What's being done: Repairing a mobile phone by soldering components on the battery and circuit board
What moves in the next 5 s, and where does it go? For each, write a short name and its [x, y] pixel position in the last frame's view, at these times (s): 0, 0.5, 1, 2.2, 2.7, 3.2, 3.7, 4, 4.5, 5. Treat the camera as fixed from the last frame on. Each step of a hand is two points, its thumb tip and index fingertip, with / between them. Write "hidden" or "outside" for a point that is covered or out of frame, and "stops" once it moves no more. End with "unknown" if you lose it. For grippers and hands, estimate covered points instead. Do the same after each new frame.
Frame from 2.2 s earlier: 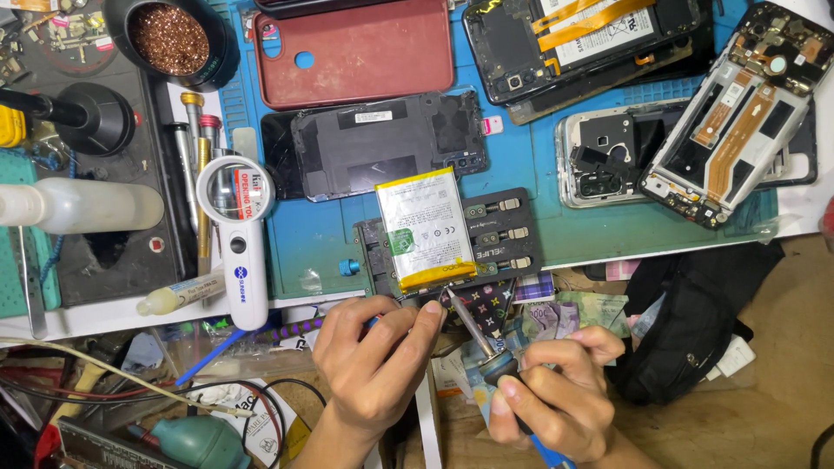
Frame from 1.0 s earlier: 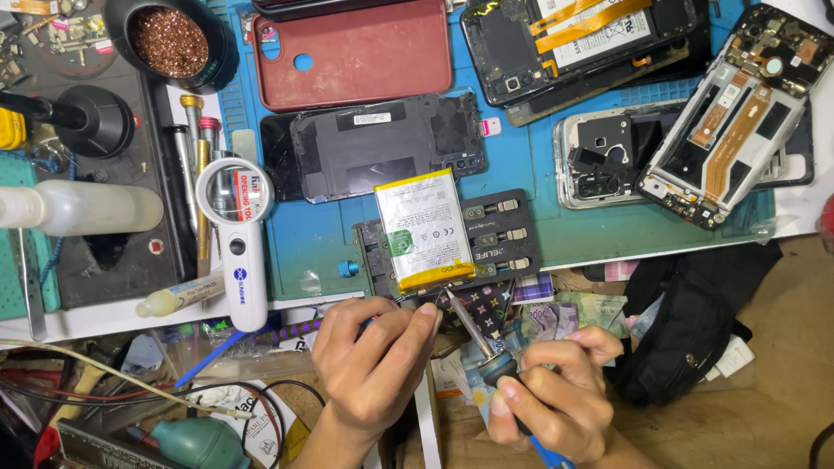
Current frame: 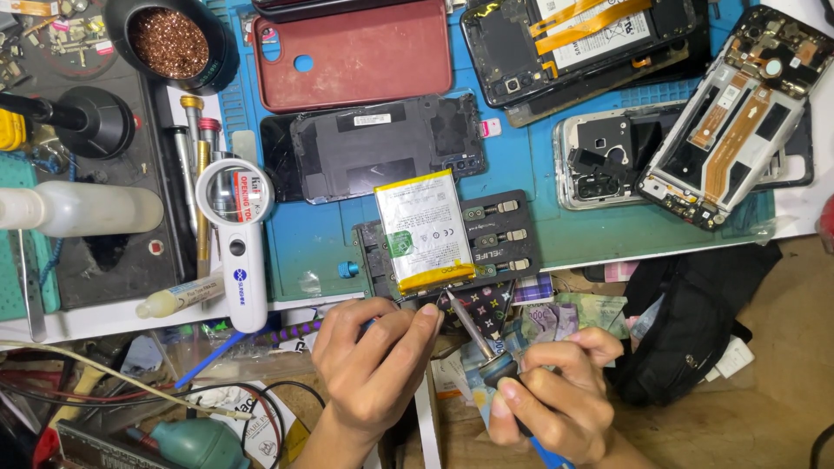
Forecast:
blue-handled soldering iron: [503, 375] [503, 374] [503, 375] [502, 375] [502, 376] [518, 399] [627, 389] [647, 371] [723, 395] [670, 420]
red spool of solder wire: hidden hidden hidden hidden hidden hidden [297, 381] [289, 375] [280, 355] [270, 300]
left hand: [430, 310]/[430, 311] [433, 312]/[430, 311] [432, 311]/[429, 312] [427, 309]/[435, 307] [431, 314]/[425, 314] [397, 324]/[386, 324] [242, 351]/[254, 344] [228, 348]/[260, 340] [253, 351]/[243, 326] [274, 298]/[279, 274]
right hand: [505, 399]/[508, 388] [505, 399]/[505, 387] [505, 397]/[506, 389] [504, 397]/[505, 389] [505, 400]/[506, 390] [530, 415]/[529, 411] [665, 405]/[670, 406] [673, 391]/[687, 392] [718, 424]/[757, 415] [713, 401]/[711, 398]

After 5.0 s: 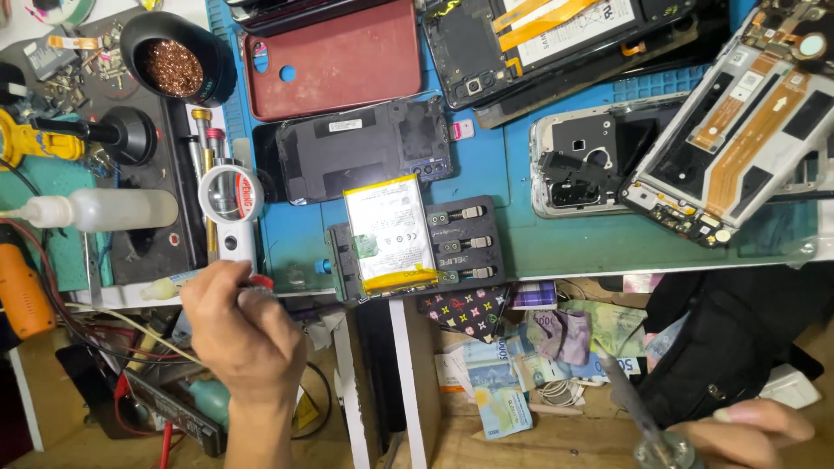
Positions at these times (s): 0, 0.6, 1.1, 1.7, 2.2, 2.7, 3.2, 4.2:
blue-handled soldering iron: [665, 449] outside outside hidden hidden outside hidden hidden
red spool of solder wire: [257, 285] [267, 282] [277, 279] stops
left hand: [238, 287]/[241, 266] [278, 259]/[260, 230] [277, 314]/[235, 277] [585, 430]/[574, 381] [575, 417]/[572, 382] outside outside [18, 432]/[5, 404]
right hand: [718, 437]/[718, 433] outside outside unknown

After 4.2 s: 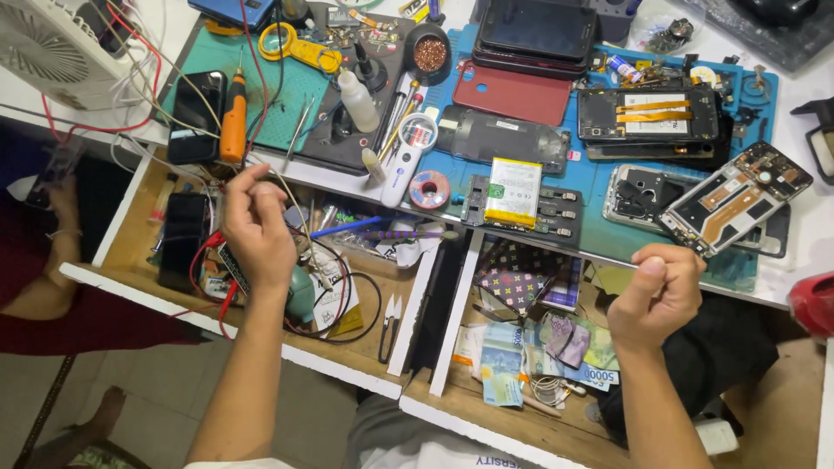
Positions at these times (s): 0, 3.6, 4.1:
left hand: [269, 191]/[274, 172] [523, 425]/[512, 422] [536, 438]/[528, 425]
right hand: [660, 260]/[644, 274] [593, 251]/[596, 250] [540, 222]/[539, 205]

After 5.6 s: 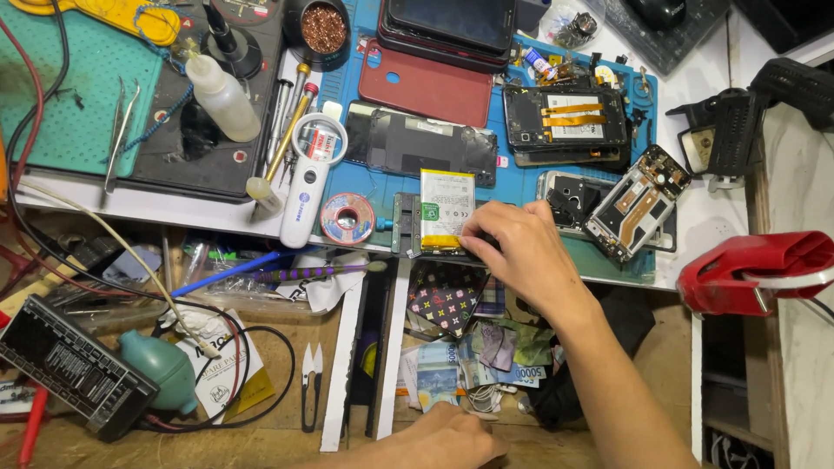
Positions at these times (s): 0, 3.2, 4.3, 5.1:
blue-handled soldering iron: hidden [597, 269] [573, 313] [540, 287]
left hand: outside/[479, 456] outside [333, 311]/[342, 292] [401, 266]/[440, 204]
right hand: [462, 243]/[471, 243] [585, 310]/[570, 276] [576, 309]/[580, 305] [547, 281]/[542, 280]

